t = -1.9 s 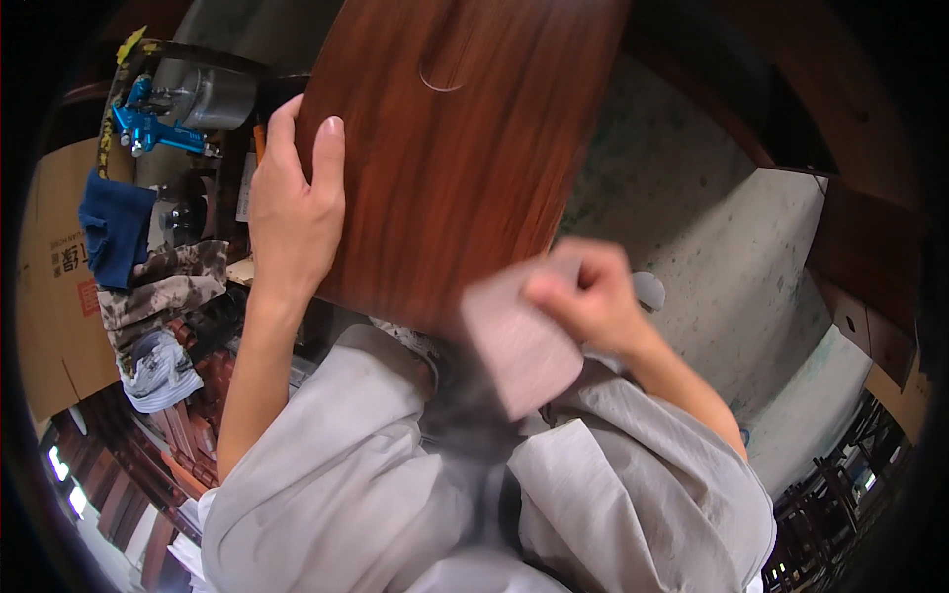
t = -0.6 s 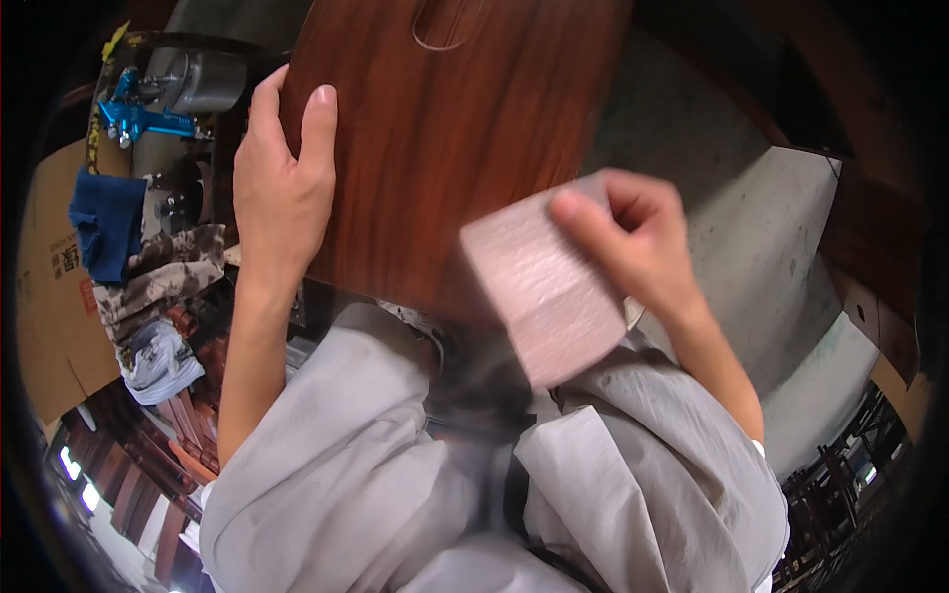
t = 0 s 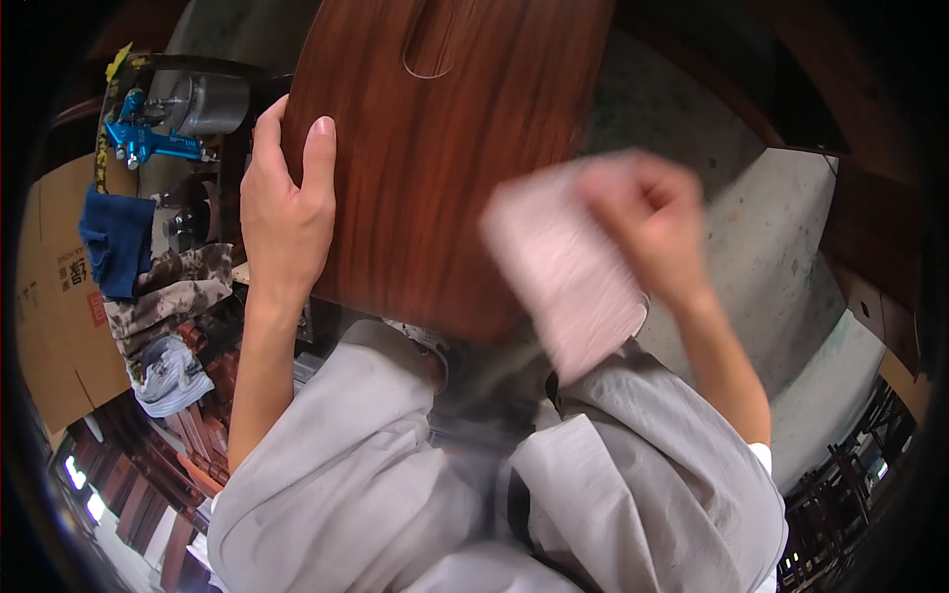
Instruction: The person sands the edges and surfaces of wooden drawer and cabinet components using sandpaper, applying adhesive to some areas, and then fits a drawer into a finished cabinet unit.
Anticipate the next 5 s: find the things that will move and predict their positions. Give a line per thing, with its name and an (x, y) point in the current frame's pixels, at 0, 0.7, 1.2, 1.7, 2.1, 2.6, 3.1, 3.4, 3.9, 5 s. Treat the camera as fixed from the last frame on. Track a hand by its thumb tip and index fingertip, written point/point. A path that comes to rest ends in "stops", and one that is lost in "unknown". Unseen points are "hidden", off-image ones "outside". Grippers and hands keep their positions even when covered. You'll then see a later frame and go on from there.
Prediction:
pink sandpaper sheet: (566, 264) (686, 185) (658, 226) stops
reddish-brown wooden drawer: (442, 133) (453, 105) (462, 92) (476, 64) (438, 40) (106, 269) outside (424, 312) (674, 165) (703, 118)
left hand: (324, 119)/(302, 100) (327, 121)/(310, 96) (508, 416)/(516, 407) outside/(385, 1) (269, 20)/(293, 34) (85, 185)/(164, 129) (216, 254)/(308, 239) (283, 168)/(386, 173) (405, 133)/(480, 164) (562, 144)/(586, 166)
right hand: (573, 189)/(569, 191) (715, 163)/(701, 172) (720, 222)/(717, 211) (563, 113)/(529, 112) (540, 244)/(509, 151) (406, 554)/(480, 262) (604, 316)/(601, 94) (691, 311)/(742, 218) (725, 341)/(745, 308) (765, 292)/(771, 261)

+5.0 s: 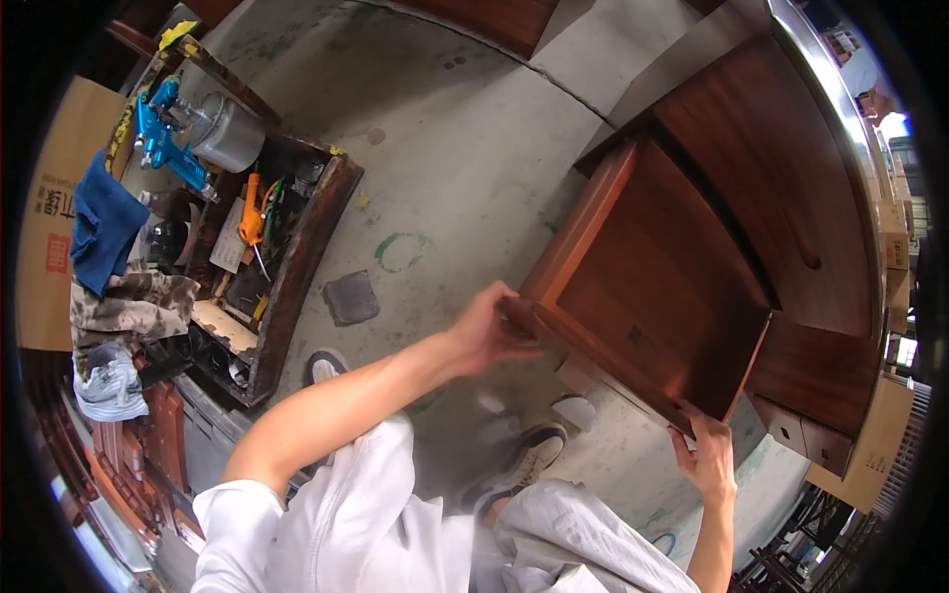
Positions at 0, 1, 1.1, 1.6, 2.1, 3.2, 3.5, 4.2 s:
reddish-brown wooden drawer: (645, 289) (685, 273) (692, 275) (686, 271) (689, 271) (685, 270) stops
left hand: (516, 292)/(531, 314) (552, 214)/(550, 236) (570, 222)/(557, 235) (606, 220)/(574, 213) (568, 201)/(531, 194) (578, 203)/(538, 195) (580, 206)/(542, 199) (582, 207)/(534, 192)
right hand: (675, 432)/(683, 407) (686, 375)/(707, 366) (700, 381)/(732, 374) (740, 375)/(765, 372) (811, 377)/(827, 373) (852, 223)/(860, 238) (800, 83)/(813, 95) (812, 104)/(814, 107)

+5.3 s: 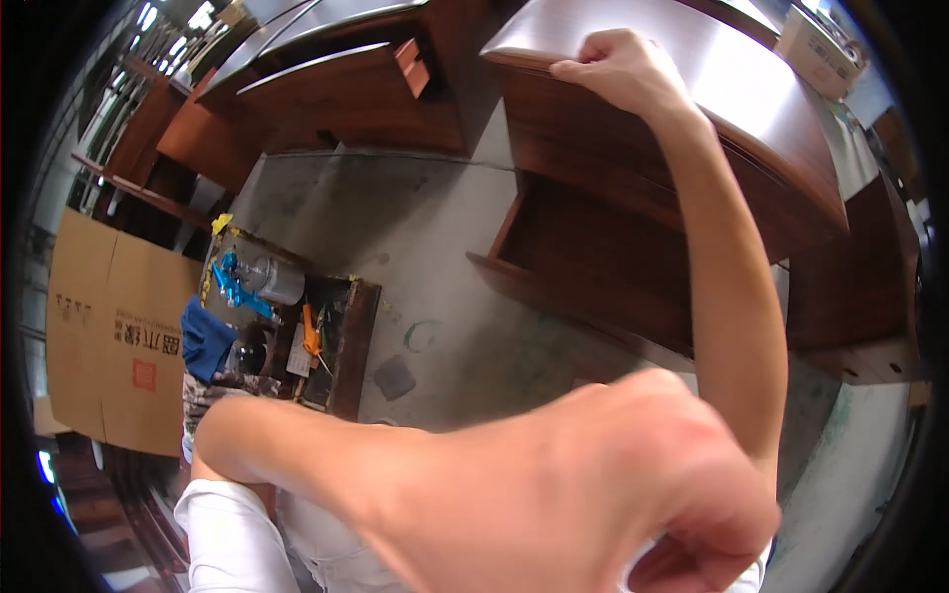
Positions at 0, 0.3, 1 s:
left hand: outside outside (530, 76)/(530, 50)
right hand: (550, 67)/(584, 70) (561, 66)/(589, 69) (624, 118)/(634, 72)

